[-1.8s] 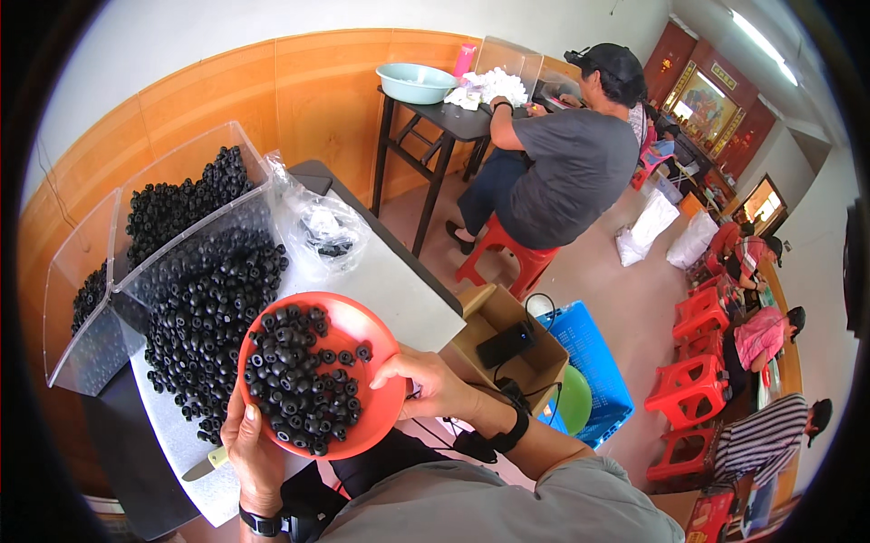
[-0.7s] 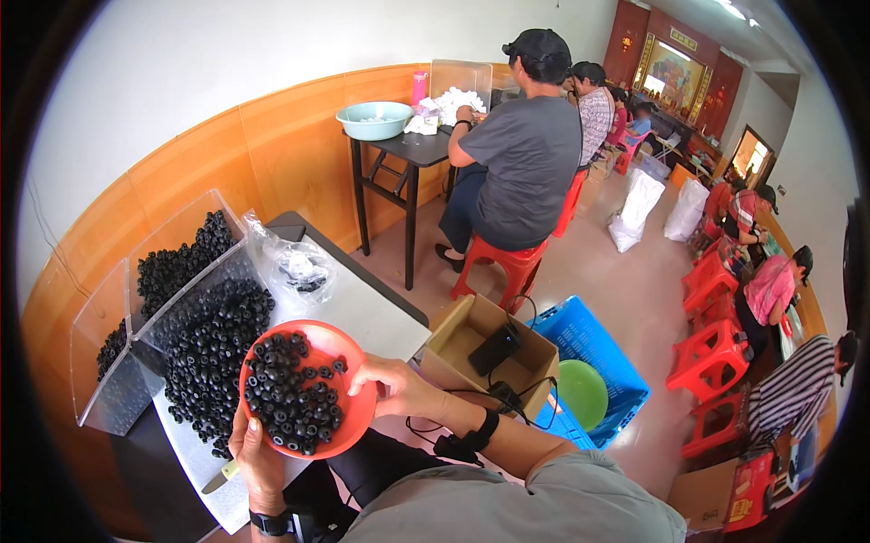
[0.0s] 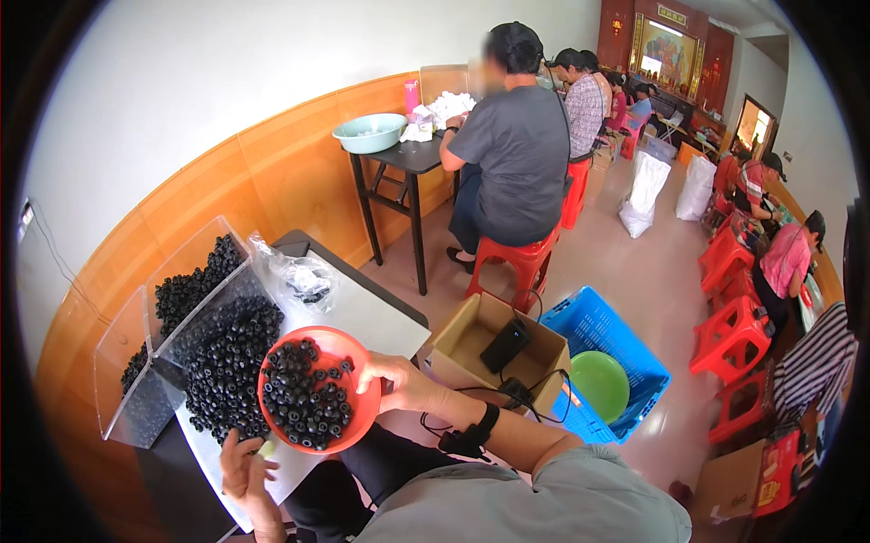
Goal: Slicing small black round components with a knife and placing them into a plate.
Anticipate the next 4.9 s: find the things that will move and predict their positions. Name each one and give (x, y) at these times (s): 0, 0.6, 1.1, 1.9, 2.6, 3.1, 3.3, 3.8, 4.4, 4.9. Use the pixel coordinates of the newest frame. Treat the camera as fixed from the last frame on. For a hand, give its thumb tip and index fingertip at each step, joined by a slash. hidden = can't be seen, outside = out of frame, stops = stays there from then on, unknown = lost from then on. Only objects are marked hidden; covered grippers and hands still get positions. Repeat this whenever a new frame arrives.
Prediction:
red plastic plate: (319, 390) (319, 389) (320, 389) (319, 393) (330, 365) (277, 348) (269, 349) (254, 342) (249, 334) (259, 314)
batch of small black round components: (303, 395) (302, 395) (304, 396) (306, 399) (323, 368) (267, 360) (258, 364) (250, 368) (257, 374) hidden
left hand: (256, 460)/(233, 432) (278, 459)/(227, 430) (271, 448)/(230, 423) (270, 451)/(228, 427) (283, 440)/(234, 420) (288, 413)/(217, 388) (287, 412)/(216, 389) (288, 415)/(218, 389) (293, 415)/(225, 387) (293, 413)/(240, 383)
right hand: (364, 412)/(364, 389) (363, 412)/(362, 391) (364, 412)/(362, 392) (360, 413)/(358, 396) (380, 379)/(366, 363) (301, 352)/(289, 335) (280, 349)/(275, 331) (239, 347)/(242, 315) (247, 351)/(231, 320) (280, 328)/(257, 302)

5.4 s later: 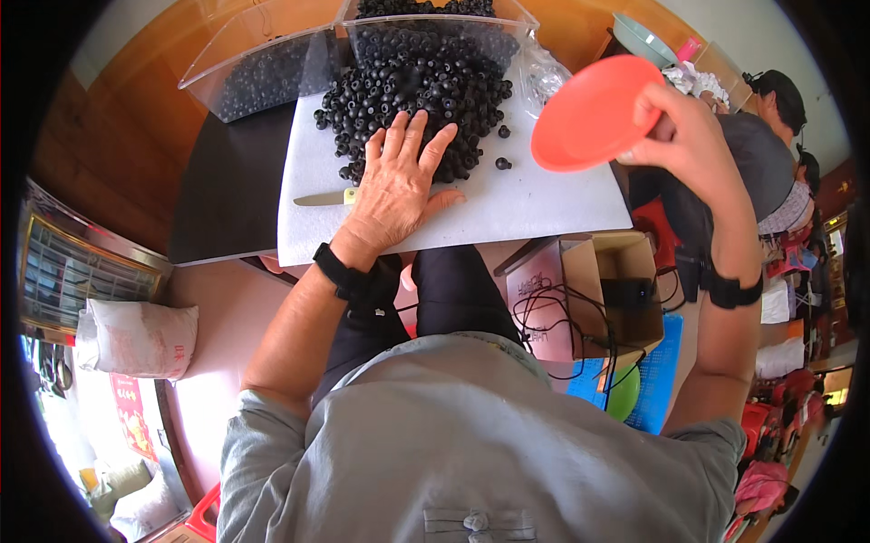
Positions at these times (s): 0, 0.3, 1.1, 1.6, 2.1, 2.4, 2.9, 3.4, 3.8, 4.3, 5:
red plastic plate: (597, 113) (577, 174) (253, 178) (251, 181) stops
small knife with pale green handle: (348, 197) (348, 197) (348, 197) (345, 211) (369, 213) (384, 143) (509, 97) (533, 178) (503, 195) (514, 181) (527, 176)
left hand: (460, 193)/(450, 123) (455, 182)/(436, 117) (196, 214)/(178, 181) (211, 202)/(178, 194) (250, 236)/(228, 214) (347, 227)/(346, 213) (412, 232)/(389, 219) (415, 205)/(407, 194) (413, 211)/(413, 200) (440, 196)/(446, 181) (439, 188)/(437, 180)
right hand: (630, 155)/(651, 127) (614, 216)/(636, 192) (402, 187)/(399, 125) (357, 213)/(345, 208) (369, 214)/(356, 208) (383, 154)/(380, 145) (499, 91)/(488, 74) (539, 183)/(535, 171) (522, 200)/(515, 183) (519, 186)/(528, 175) (531, 180)/(541, 183)

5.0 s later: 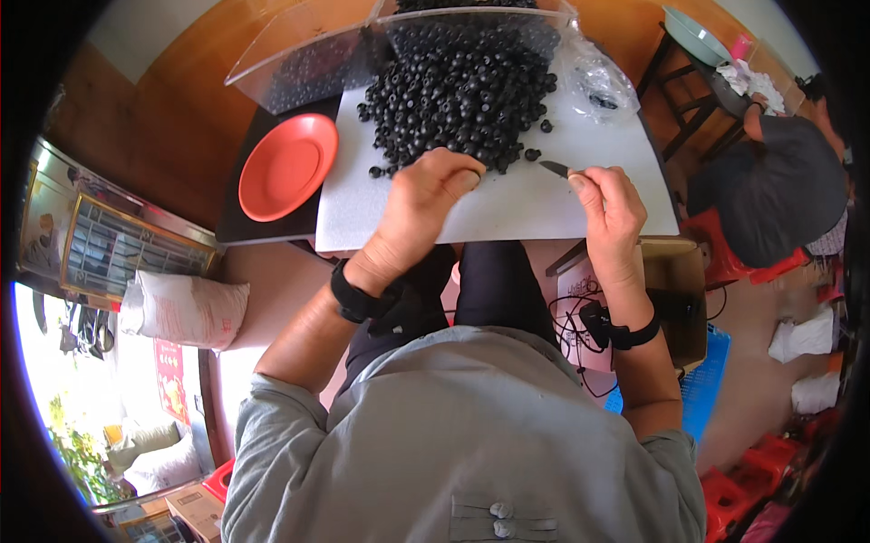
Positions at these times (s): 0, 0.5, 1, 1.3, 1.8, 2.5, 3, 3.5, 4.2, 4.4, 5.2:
small knife with pale green handle: (568, 172) (483, 182) (472, 185) (471, 190) (465, 201) (487, 211) (477, 206) (473, 203) (518, 192) (535, 183) hidden
small black round component: hidden (450, 195) (449, 194) (445, 195) (442, 198) (419, 195) (386, 191) (442, 207) (327, 155) hidden hidden
left hand: (475, 182)/(475, 174) (441, 193)/(462, 178) (446, 196)/(463, 177) (440, 198)/(460, 179) (441, 200)/(459, 183) (412, 199)/(430, 181) (378, 193)/(397, 172) (433, 208)/(456, 190) (327, 161)/(331, 145) (304, 154)/(306, 143) (325, 304)/(358, 167)
right hand: (570, 177)/(581, 180) (489, 182)/(517, 191) (479, 188)/(511, 203) (475, 192)/(508, 206) (474, 202)/(511, 209) (500, 211)/(512, 210) (489, 206)/(498, 206) (482, 205)/(505, 215) (526, 195)/(544, 201) (539, 187)/(557, 194) (568, 200)/(571, 188)

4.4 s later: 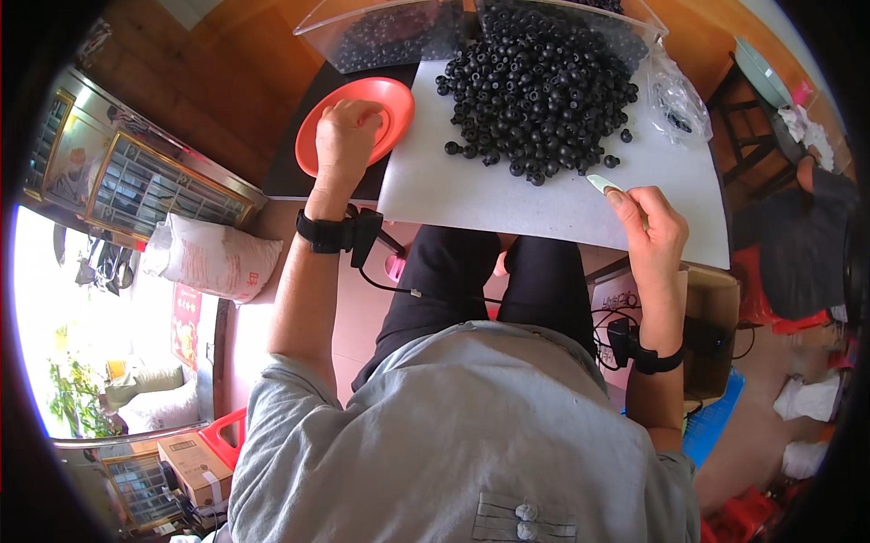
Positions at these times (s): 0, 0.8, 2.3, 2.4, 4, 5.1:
small knife with pale green handle: (612, 190) hidden (747, 381) (742, 376) (701, 301) (561, 178)
left hand: (373, 117)/(376, 106) (475, 287)/(547, 135) (397, 540)/(501, 542) (370, 537)/(472, 542) (455, 165)/(458, 149) (440, 150)/(443, 138)
right hand: (613, 194)/(627, 205) (632, 213)/(635, 201) (711, 506)/(718, 494) (707, 502)/(715, 492) (672, 324)/(653, 286) (563, 179)/(576, 181)

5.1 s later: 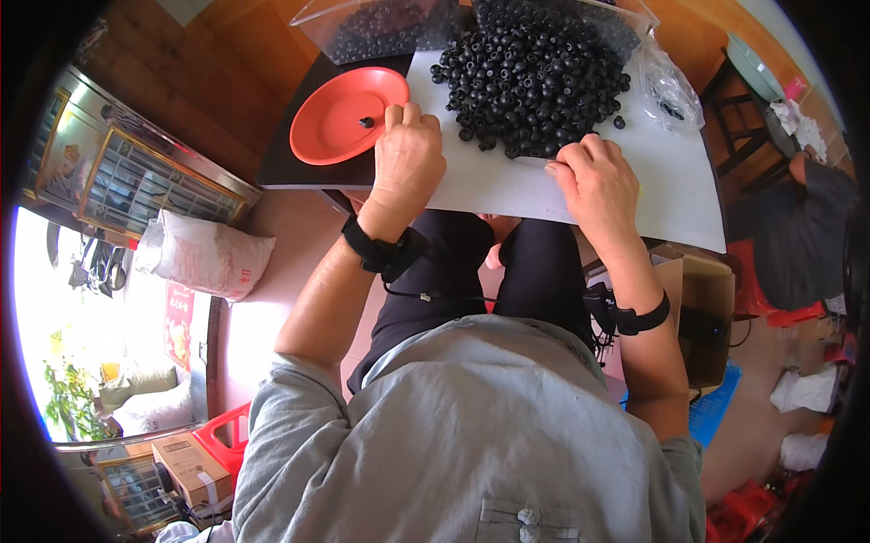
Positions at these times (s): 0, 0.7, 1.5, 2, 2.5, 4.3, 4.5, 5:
small knife with pale green handle: (552, 164) (565, 165) (548, 174) (564, 177) (541, 180) (618, 181) (612, 190) (577, 203)
small black round component: hidden (519, 163) (517, 170) (517, 170) (514, 171) (351, 141) stops
left hand: (431, 139)/(434, 127) (511, 160)/(532, 149) (514, 173)/(535, 160) (514, 173)/(536, 161) (512, 173)/(536, 164) (469, 140)/(468, 126) (490, 149)/(492, 137) (469, 156)/(475, 142)
right hand: (553, 165)/(567, 168) (563, 167)/(579, 184) (549, 180)/(574, 192) (572, 179)/(589, 193) (546, 184)/(572, 197) (625, 192)/(627, 183) (628, 206)/(617, 188) (584, 213)/(585, 204)

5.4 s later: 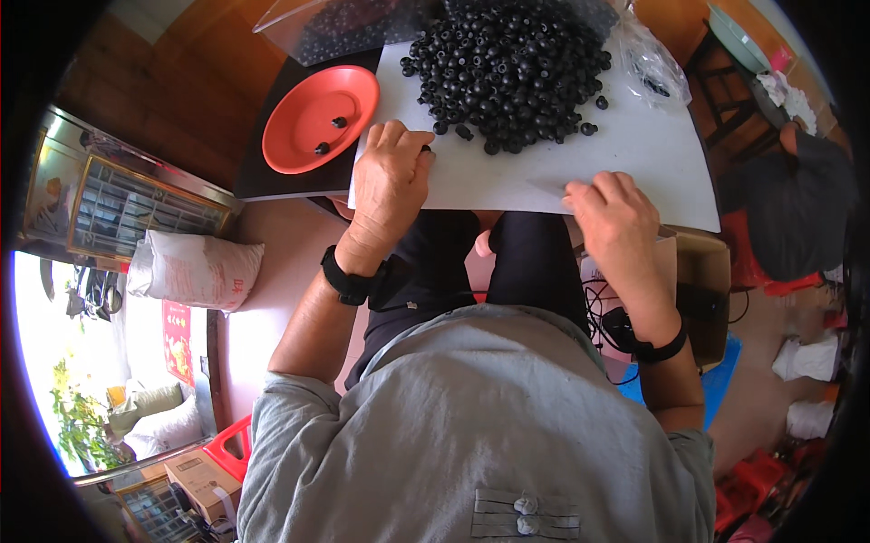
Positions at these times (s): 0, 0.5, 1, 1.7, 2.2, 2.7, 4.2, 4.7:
small knife with pale green handle: (570, 191) (592, 181) (583, 164) (552, 157) (569, 181) (582, 153) (549, 182) (545, 182)
small black round component: (426, 148) (439, 163) (489, 146) (511, 176) (516, 189) (515, 177) stops
left hand: (425, 157)/(429, 143) (434, 168)/(439, 154) (480, 144)/(500, 135) (521, 191)/(527, 165) (530, 202)/(538, 179) (513, 192)/(524, 171) (509, 176)/(530, 161) (508, 174)/(528, 163)
right hand: (569, 202)/(574, 194) (598, 182)/(602, 177) (589, 166)/(596, 169) (524, 165)/(535, 150) (528, 176)/(538, 151) (576, 158)/(568, 174) (555, 182)/(569, 189) (548, 187)/(570, 194)

